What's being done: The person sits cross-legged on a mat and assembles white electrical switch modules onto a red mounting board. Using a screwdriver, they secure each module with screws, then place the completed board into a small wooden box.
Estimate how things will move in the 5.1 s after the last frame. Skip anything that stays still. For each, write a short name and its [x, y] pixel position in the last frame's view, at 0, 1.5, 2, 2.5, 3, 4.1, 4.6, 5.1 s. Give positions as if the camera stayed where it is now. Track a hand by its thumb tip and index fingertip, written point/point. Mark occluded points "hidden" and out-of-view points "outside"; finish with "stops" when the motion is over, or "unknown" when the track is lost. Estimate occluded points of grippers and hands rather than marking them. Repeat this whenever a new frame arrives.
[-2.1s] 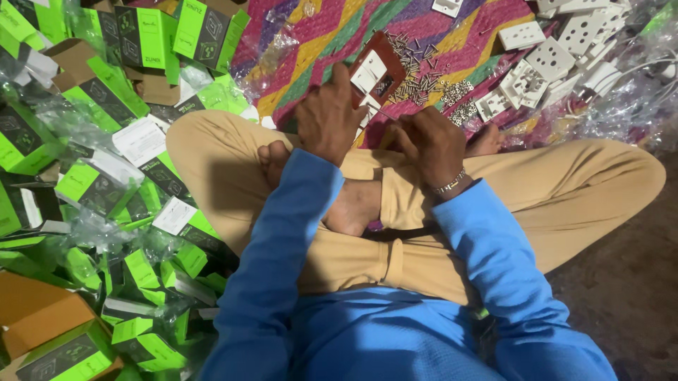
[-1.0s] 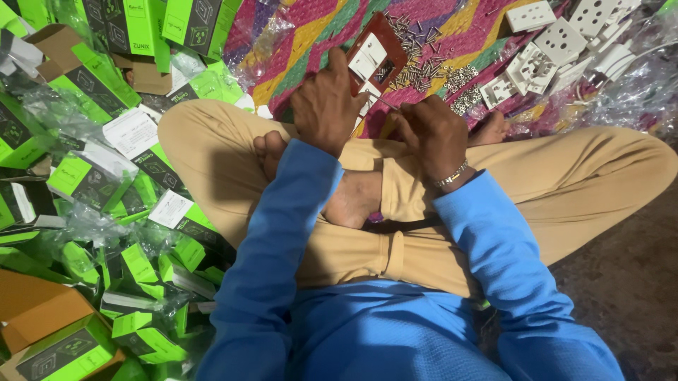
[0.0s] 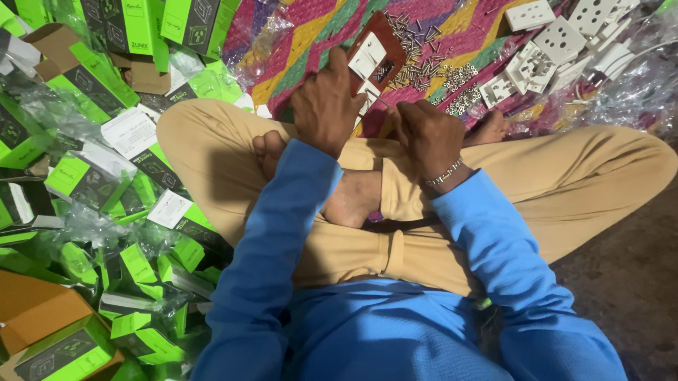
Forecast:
right hand: [391, 113]/[398, 109] [384, 139]/[398, 121] [386, 119]/[410, 118] [396, 114]/[410, 109] [392, 113]/[404, 111] [398, 113]/[405, 108] [394, 110]/[412, 113] [395, 114]/[410, 107]

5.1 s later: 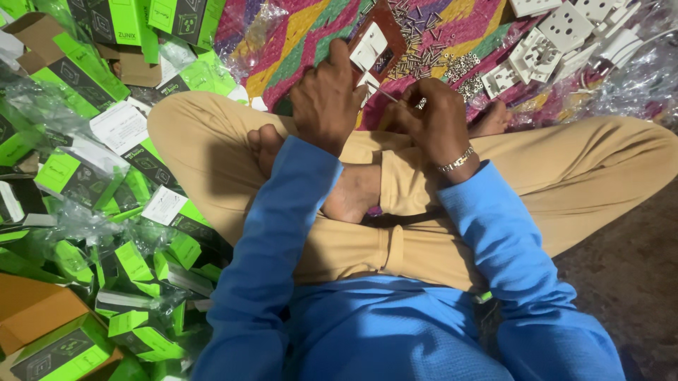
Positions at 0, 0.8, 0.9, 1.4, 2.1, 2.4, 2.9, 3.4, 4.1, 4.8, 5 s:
red mounting board with white switches: [367, 57] [368, 57] [368, 58] [367, 57] [365, 56] [362, 59] [358, 51] [341, 93] [351, 83] [358, 85] [351, 82]
amber-handled screwdriver: [402, 104] [403, 100] [404, 101] [405, 100] [395, 112] [409, 103] hidden hidden [468, 90] stops
left hand: [364, 84]/[339, 62] [365, 88]/[341, 64] [364, 87]/[340, 63] [365, 86]/[340, 64] [363, 85]/[339, 60] [362, 80]/[333, 52] [352, 59]/[340, 25] [327, 92]/[361, 70] [334, 94]/[365, 76] [339, 92]/[372, 78] [339, 91]/[371, 77]
right hand: [394, 105]/[409, 98] [397, 93]/[408, 101] [391, 97]/[400, 93] [402, 98]/[403, 84] [386, 105]/[392, 103] [397, 106]/[407, 102] [449, 58]/[460, 60] [441, 68]/[459, 68] [377, 85]/[377, 80] [379, 83]/[383, 82] [370, 99]/[371, 96]

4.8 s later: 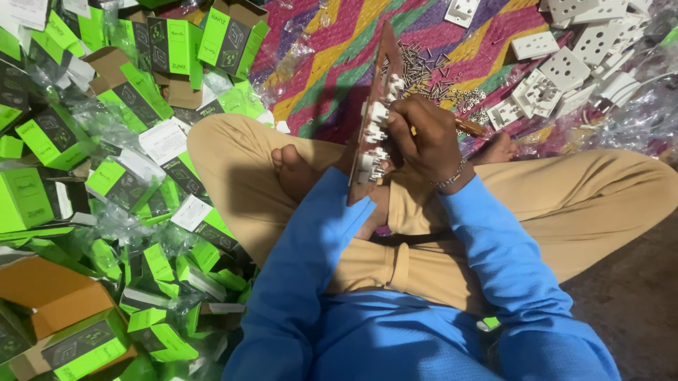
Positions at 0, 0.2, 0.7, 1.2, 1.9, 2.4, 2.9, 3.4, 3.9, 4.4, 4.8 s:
red mounting board with white switches: [374, 115] [368, 113] [365, 113] [364, 116] [360, 115] [359, 104] [375, 86] [369, 85] [374, 90] [379, 94] [387, 92]
left hand: [356, 121]/[387, 109] [357, 120]/[386, 109] [358, 114]/[386, 105] [358, 118]/[385, 111] [357, 116]/[383, 112] [358, 107]/[381, 105] [369, 94]/[344, 79] [364, 94]/[347, 84] [371, 94]/[355, 85] [377, 97]/[362, 87] [383, 99]/[365, 89]
right hand: [392, 114]/[396, 114] [383, 128]/[384, 125] [405, 135]/[405, 98] [403, 131]/[392, 115] [378, 137]/[377, 117] [436, 103]/[448, 92] [447, 87]/[456, 85] [437, 67]/[441, 63] [444, 67]/[440, 61] [416, 78]/[427, 73] [424, 76]/[421, 71]

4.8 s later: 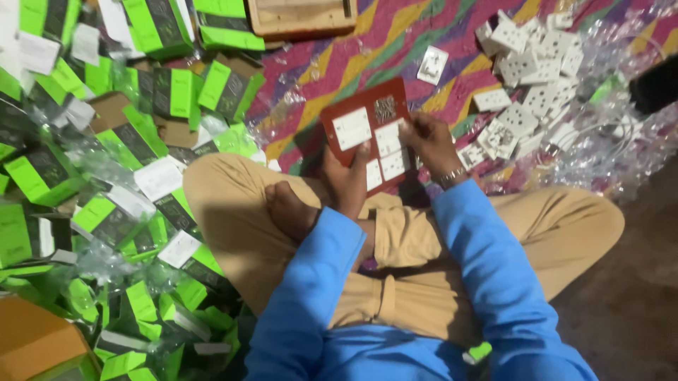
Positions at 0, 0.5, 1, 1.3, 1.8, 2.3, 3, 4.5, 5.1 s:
red mounting board with white switches: [370, 138] [370, 138] [350, 141] [351, 132] [363, 132] [378, 136] [376, 137] [397, 154] [398, 156]
left hand: [366, 144]/[350, 135] [376, 141]/[332, 125] [377, 171]/[362, 131] [363, 159]/[354, 138] [344, 149]/[342, 125] [354, 152]/[355, 128] [358, 152]/[359, 130] [381, 165]/[389, 144] [385, 166]/[391, 147]
right hand: [402, 125]/[399, 120] [405, 122]/[408, 127] [374, 158]/[369, 147] [410, 137]/[418, 137] [409, 140]/[421, 140] [431, 140]/[436, 139] [431, 137]/[433, 134] [403, 152]/[402, 146] [407, 147]/[412, 133]

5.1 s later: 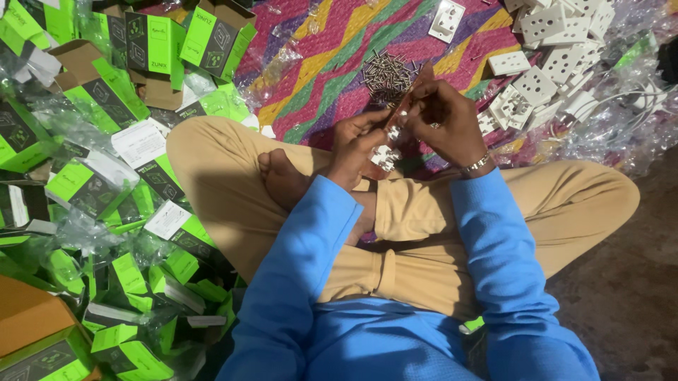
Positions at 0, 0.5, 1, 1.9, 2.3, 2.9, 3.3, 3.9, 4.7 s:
red mounting board with white switches: [400, 123] [402, 124] [402, 124] [410, 126] [395, 93] [383, 113] [378, 113] [367, 100] [375, 106]
white socket module: [446, 20] [446, 20] [446, 20] [446, 20] [446, 20] [448, 19] [479, 16] [425, 103] [420, 110]
left hand: [386, 134]/[393, 112] [387, 135]/[396, 115] [389, 133]/[397, 113] [406, 171]/[411, 144] [411, 159]/[366, 48] [401, 167]/[403, 86] [395, 171]/[401, 93] [385, 150]/[385, 76] [394, 158]/[398, 85]
right hand: [412, 112]/[417, 97] [420, 106]/[424, 98] [418, 107]/[423, 98] [445, 106]/[436, 113] [469, 107]/[453, 98] [433, 46]/outside outside/[486, 15] [447, 103]/[437, 91] [430, 101]/[434, 104]

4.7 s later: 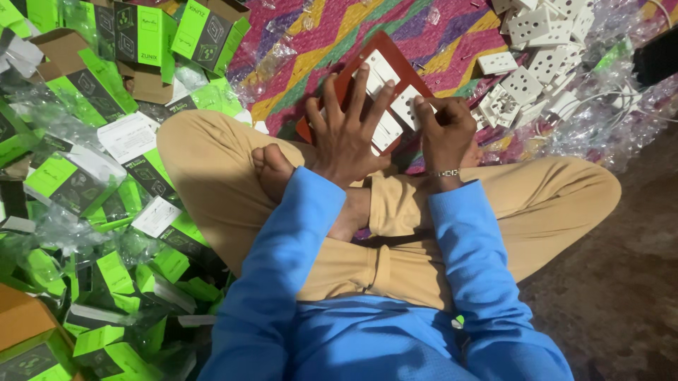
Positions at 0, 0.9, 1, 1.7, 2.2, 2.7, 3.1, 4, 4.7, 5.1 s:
red mounting board with white switches: [368, 104] [371, 110] [370, 107] [285, 138] [357, 153] [356, 152] [355, 151] [356, 153] hidden hidden
white socket module: [412, 108] [410, 113] [409, 111] [333, 133] [397, 156] [397, 157] [396, 157] [399, 160] hidden hidden
left hand: [385, 156]/[391, 83] [388, 168]/[397, 101] [386, 163]/[398, 102] [320, 182]/[312, 124] [369, 206]/[384, 152] [368, 210]/[381, 155] [370, 208]/[383, 153] [371, 210]/[391, 151] unknown
right hand: [421, 100]/[424, 103] [413, 111]/[433, 114] [413, 108]/[435, 110] [407, 80]/[409, 72] [443, 73]/[446, 70] [407, 157]/[408, 145] [396, 153]/[396, 147] [395, 156]/[407, 130] [452, 96]/[454, 90] [439, 112]/[452, 112]

